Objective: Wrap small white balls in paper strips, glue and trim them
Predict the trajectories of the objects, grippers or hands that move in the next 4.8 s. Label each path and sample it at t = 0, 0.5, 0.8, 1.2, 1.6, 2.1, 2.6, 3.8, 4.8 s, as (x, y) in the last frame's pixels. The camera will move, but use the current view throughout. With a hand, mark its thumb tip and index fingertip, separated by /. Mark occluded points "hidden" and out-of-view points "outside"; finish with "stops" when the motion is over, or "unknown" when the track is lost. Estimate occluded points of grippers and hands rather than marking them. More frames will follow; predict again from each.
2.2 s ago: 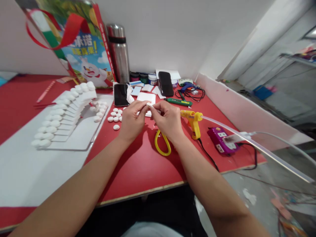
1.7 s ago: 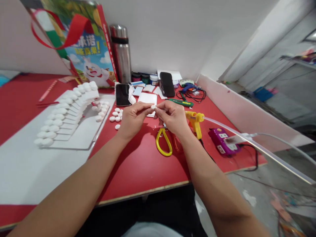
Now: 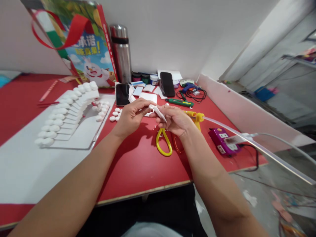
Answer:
right hand: (157, 107)/(153, 110) (153, 106)/(154, 111) (151, 107)/(153, 110) (149, 111)/(153, 114) (151, 106)/(152, 111) (152, 108)/(155, 112) (155, 106)/(156, 111) (152, 105)/(156, 110) (156, 100)/(155, 109)

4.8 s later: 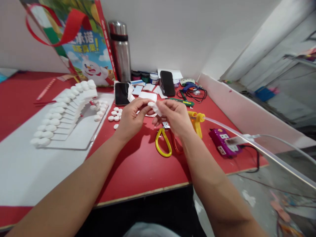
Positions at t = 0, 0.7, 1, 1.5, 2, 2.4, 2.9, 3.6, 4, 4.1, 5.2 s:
small white ball with paper wrap: (152, 105) (151, 105) (151, 105) (151, 105) (154, 105) (153, 109) (152, 108) (153, 108) (152, 112) stops
left hand: (152, 106)/(156, 104) (152, 106)/(155, 104) (153, 107)/(155, 105) (152, 107)/(155, 105) (154, 109)/(158, 103) (155, 111)/(157, 107) (153, 110)/(155, 107) (150, 103)/(153, 105) (155, 115)/(155, 112) (156, 114)/(155, 112) (149, 114)/(150, 114)
right hand: (156, 100)/(155, 109) (155, 106)/(153, 108) (151, 105)/(153, 111) (151, 108)/(152, 113) (155, 107)/(154, 113) (155, 110)/(153, 115) (151, 109)/(152, 113) (156, 109)/(156, 112) (152, 113)/(153, 118) (152, 113)/(154, 118) (155, 113)/(157, 113)

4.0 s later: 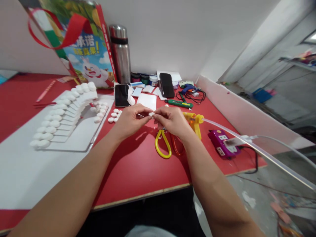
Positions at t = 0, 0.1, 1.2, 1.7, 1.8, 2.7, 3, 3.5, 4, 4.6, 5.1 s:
left hand: (155, 116)/(155, 114) (155, 116)/(155, 113) (149, 115)/(150, 115) (150, 115)/(150, 112) (150, 114)/(150, 112) (155, 114)/(152, 109) (154, 117)/(155, 113) (154, 117)/(155, 113) (153, 112)/(147, 110) (153, 113)/(148, 110) (153, 115)/(149, 112)
right hand: (152, 115)/(153, 120) (152, 114)/(153, 119) (154, 115)/(156, 114) (154, 113)/(158, 112) (155, 110)/(158, 110) (153, 111)/(155, 110) (159, 113)/(159, 108) (160, 107)/(159, 109) (182, 123)/(192, 136) (194, 125)/(201, 128) (186, 120)/(189, 126)

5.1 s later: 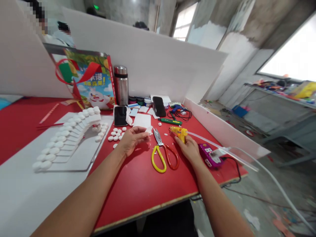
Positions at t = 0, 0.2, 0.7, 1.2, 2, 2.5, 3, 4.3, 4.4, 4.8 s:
small white ball with paper wrap: (149, 131) (149, 132) (147, 132) (143, 129) stops
yellow hot glue gun: (181, 134) (180, 134) (178, 134) (165, 133) (162, 134) (163, 134) (164, 132) (164, 133) (164, 133) (170, 130)
left hand: (149, 134)/(145, 131) (148, 134)/(145, 131) (146, 132)/(142, 129) (144, 129)/(139, 127) (146, 129)/(142, 128) stops
right hand: (176, 137)/(180, 142) (176, 137)/(179, 142) (171, 134)/(169, 141) (160, 134)/(159, 144) (156, 136)/(160, 149) (157, 135)/(160, 149) (159, 134)/(163, 149) (158, 135)/(161, 148) (157, 136)/(161, 148) (163, 132)/(164, 144)

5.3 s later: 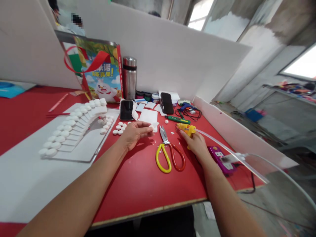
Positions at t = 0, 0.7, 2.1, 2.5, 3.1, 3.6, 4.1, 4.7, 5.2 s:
left hand: (154, 128)/(150, 126) (156, 129)/(152, 127) (158, 131)/(154, 130) stops
right hand: (181, 131)/(182, 134) (174, 138)/(172, 135) (160, 130)/(158, 128) (160, 130)/(158, 129) (159, 132)/(156, 130) (160, 133)/(155, 131) (159, 135)/(154, 132) (159, 136)/(151, 131) (161, 136)/(153, 127)

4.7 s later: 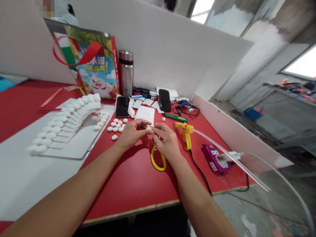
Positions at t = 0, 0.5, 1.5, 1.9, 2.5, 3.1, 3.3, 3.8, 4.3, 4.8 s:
yellow and red handled scissors: (159, 153) (159, 153) (159, 153) (159, 153) (159, 153) (159, 153) (159, 153) (159, 153) (166, 145) (163, 145)
left hand: (154, 132)/(151, 125) (153, 130)/(148, 125) (155, 129)/(154, 123) (155, 129)/(153, 122) (155, 131)/(154, 126) (154, 129)/(153, 125) (153, 127)/(153, 124) (147, 124)/(147, 121) (147, 125)/(147, 120) (151, 127)/(149, 123)
right hand: (155, 133)/(147, 128) (156, 133)/(148, 124) (154, 128)/(155, 128) (157, 126)/(157, 127) (152, 127)/(156, 130) (161, 123)/(160, 127) (161, 124)/(160, 126) (160, 149)/(166, 142) (168, 150)/(169, 143) (155, 155)/(164, 138)

